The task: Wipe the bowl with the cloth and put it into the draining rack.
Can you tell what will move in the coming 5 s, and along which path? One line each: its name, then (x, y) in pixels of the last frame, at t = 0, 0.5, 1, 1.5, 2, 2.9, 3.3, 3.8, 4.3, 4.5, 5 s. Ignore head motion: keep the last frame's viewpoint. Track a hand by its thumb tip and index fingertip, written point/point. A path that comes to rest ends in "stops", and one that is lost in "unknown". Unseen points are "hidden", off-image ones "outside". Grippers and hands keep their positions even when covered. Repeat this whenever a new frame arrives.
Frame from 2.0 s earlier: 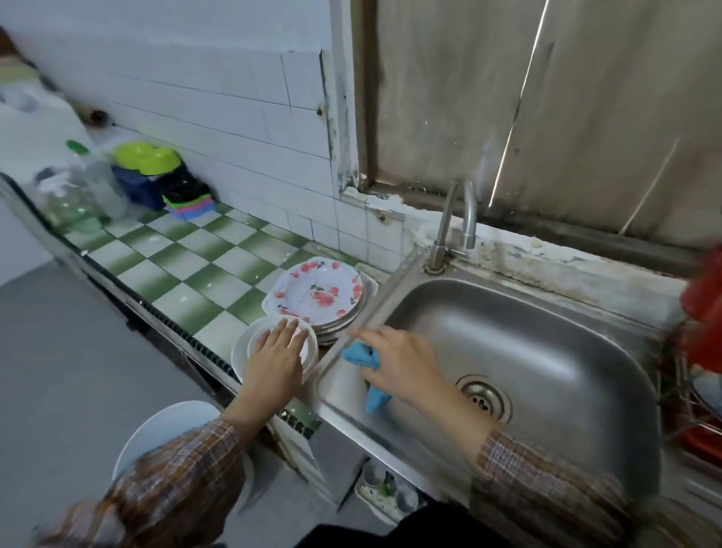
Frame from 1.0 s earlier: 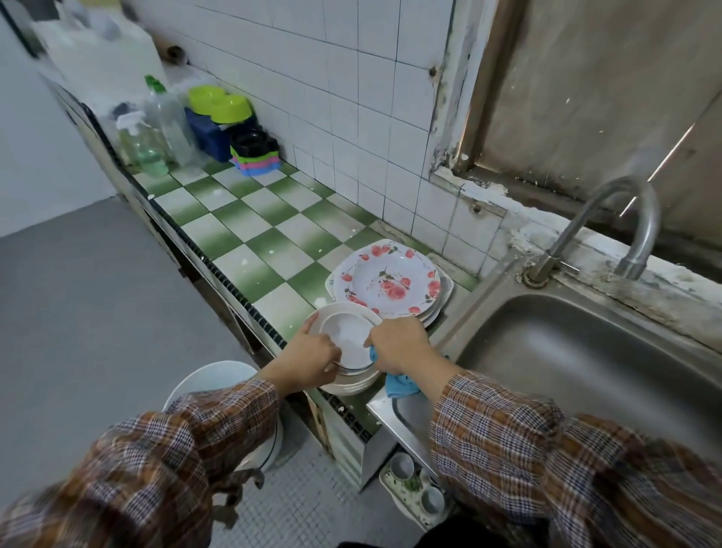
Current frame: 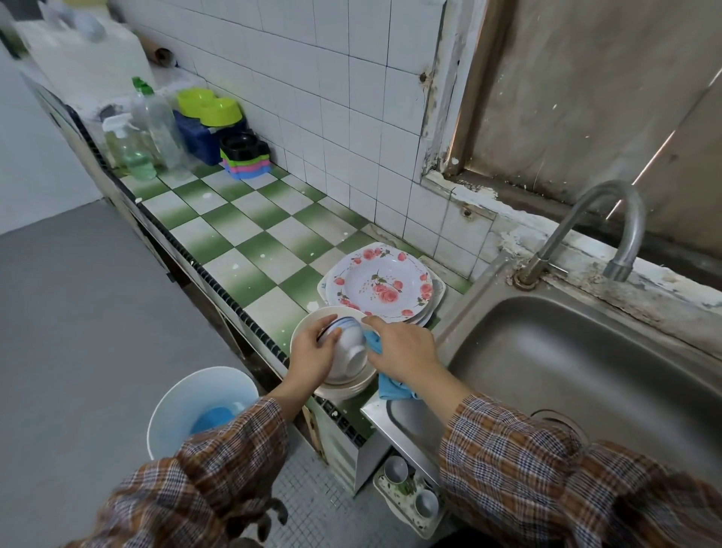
blue cloth: (390, 382) (445, 365) (720, 415) outside outside outside outside outside outside outside outside
white bowl with blue stripes: (344, 346) (350, 336) (704, 372) outside outside outside outside outside outside outside outside
left hand: (336, 326)/(336, 314) (330, 316)/(326, 309) (684, 377)/(691, 334) outside outside outside outside outside outside outside outside
right hand: (366, 343)/(365, 308) (453, 324)/(468, 307) outside outside outside outside outside outside outside outside outside

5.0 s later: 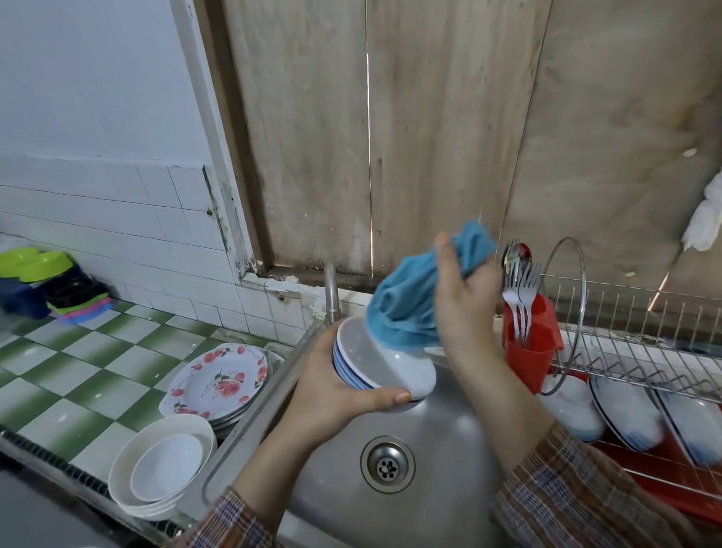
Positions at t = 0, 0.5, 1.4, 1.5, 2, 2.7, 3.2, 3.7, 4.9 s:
blue cloth: (417, 294) (370, 348) (380, 371) (381, 374) (368, 353) (361, 362) (365, 372) (378, 380) (371, 382)
white bowl with blue stripes: (382, 364) (350, 345) (363, 358) (359, 358) (365, 379) (360, 386) (355, 386) (356, 388) (362, 390)
left hand: (411, 409)/(377, 330) (389, 404)/(347, 298) (401, 392)/(373, 314) (387, 392)/(362, 312) (381, 380)/(373, 335) (357, 383)/(365, 338) (374, 388)/(367, 346) (364, 400)/(357, 348) (349, 385)/(366, 348)
right hand: (432, 232)/(435, 259) (361, 370)/(344, 333) (355, 345)/(351, 331) (359, 368)/(345, 360) (364, 351)/(352, 332) (366, 370)/(345, 378) (348, 347)/(351, 322) (383, 379)/(350, 381) (353, 389)/(334, 373)

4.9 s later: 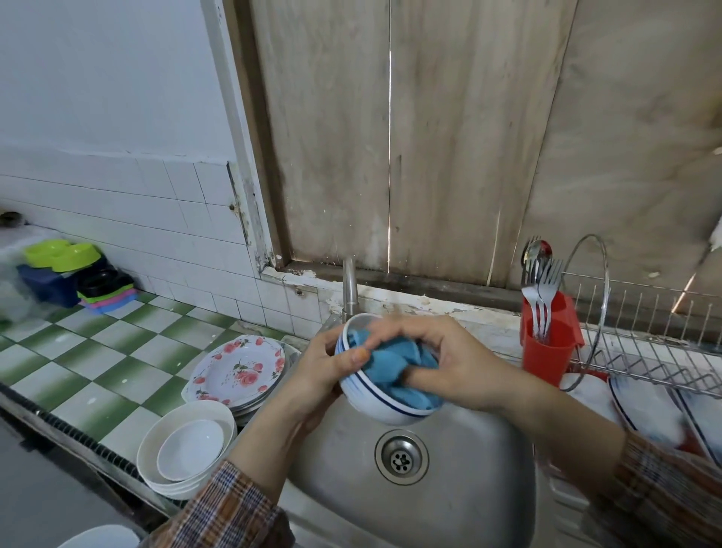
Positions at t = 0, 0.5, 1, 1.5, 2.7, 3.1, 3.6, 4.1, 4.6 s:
blue cloth: (395, 367) (399, 371) (449, 341) (495, 306) (427, 358) (421, 372) (475, 341) (429, 385) (436, 428)
white bowl with blue stripes: (386, 375) (376, 375) (399, 363) (391, 348) (400, 329) (397, 329) (414, 342) (377, 334) (404, 356)
left hand: (377, 367)/(388, 337) (347, 343)/(397, 340) (351, 314)/(400, 327) (374, 319)/(368, 305) (364, 306)/(379, 291) (354, 305)/(375, 297) (388, 296)/(401, 287) (329, 294)/(348, 289) (365, 310)/(381, 308)
right hand: (377, 374)/(361, 358) (410, 361)/(372, 364) (427, 372)/(396, 326) (487, 288)/(524, 269) (447, 324)/(441, 322) (396, 377)/(412, 350) (461, 305)/(449, 302) (424, 348)/(437, 328) (391, 421)/(434, 318)

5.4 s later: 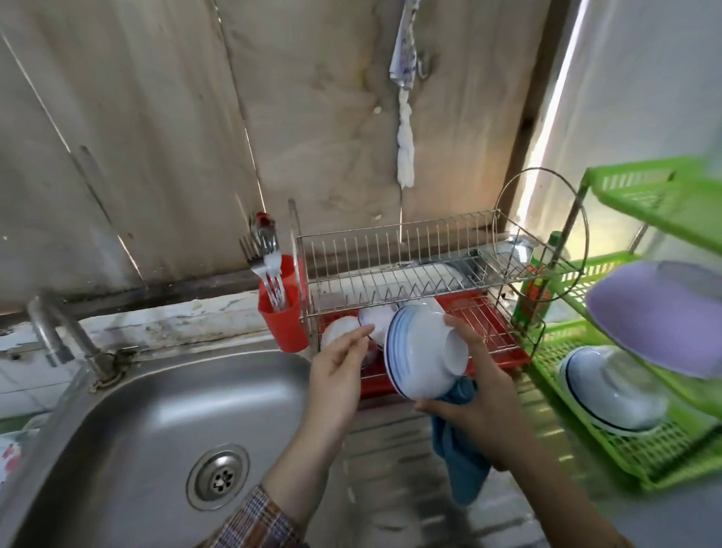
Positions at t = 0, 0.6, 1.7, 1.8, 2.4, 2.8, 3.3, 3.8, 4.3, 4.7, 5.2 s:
blue cloth: (460, 443) (503, 385) (476, 374) (468, 385) (299, 488) outside outside outside outside outside outside
white bowl with blue stripes: (424, 351) (476, 320) (456, 313) stops
left hand: (364, 337)/(376, 321) (427, 338)/(410, 300) (417, 344)/(401, 298) (409, 354)/(394, 308) (227, 480)/(210, 452) outside outside outside outside outside outside
right hand: (413, 408)/(440, 322) (466, 344)/(490, 297) (453, 336)/(469, 295) (448, 344)/(462, 301) (260, 454)/(239, 404) outside/(5, 521) outside outside outside outside outside

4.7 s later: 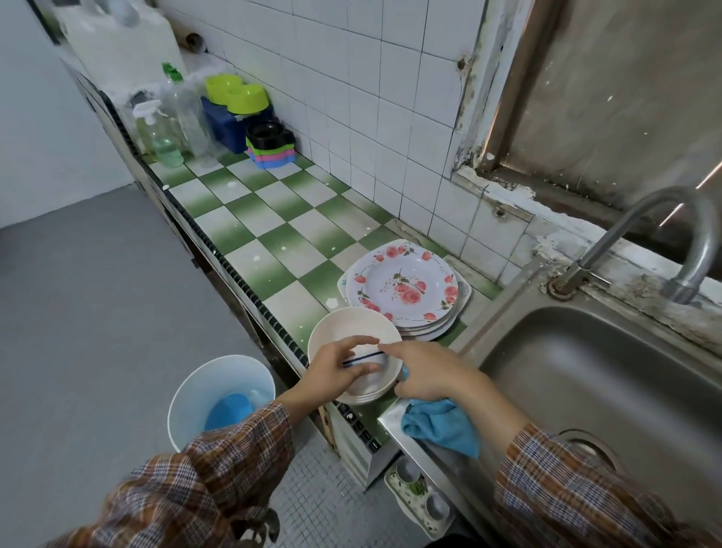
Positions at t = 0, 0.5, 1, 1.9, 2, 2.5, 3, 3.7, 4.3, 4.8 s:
blue cloth: (439, 424) (440, 428) (625, 406) outside outside outside hidden hidden hidden hidden
white bowl with blue stripes: (365, 365) (358, 353) (456, 342) outside outside outside hidden outside outside hidden
left hand: (378, 368)/(382, 344) (338, 328)/(335, 327) (427, 316)/(434, 313) unknown
right hand: (395, 383)/(376, 344) (420, 412)/(415, 363) (666, 367)/(680, 346) outside outside outside unknown

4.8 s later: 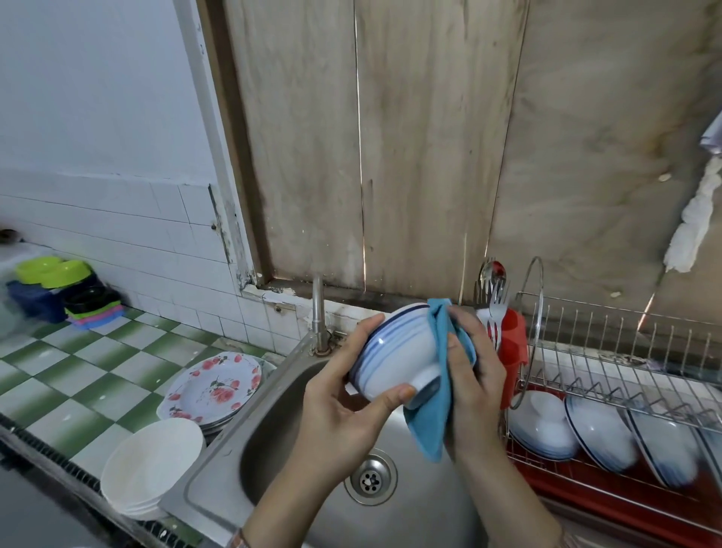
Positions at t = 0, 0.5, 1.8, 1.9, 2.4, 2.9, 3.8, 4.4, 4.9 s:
blue cloth: (443, 365) (448, 379) (408, 404) (410, 392) (339, 349) (349, 370) (334, 356) (350, 388) (354, 397)
white bowl with blue stripes: (399, 356) (399, 359) (363, 395) (361, 397) (339, 392) (356, 394) (339, 387) (341, 393) (356, 408)
left hand: (415, 386)/(388, 314) (401, 379)/(375, 314) (387, 398)/(389, 373) (384, 408)/(376, 368) (378, 444)/(351, 347) (369, 445)/(349, 349) (351, 430)/(338, 333) (372, 436)/(321, 330) (382, 457)/(338, 345)

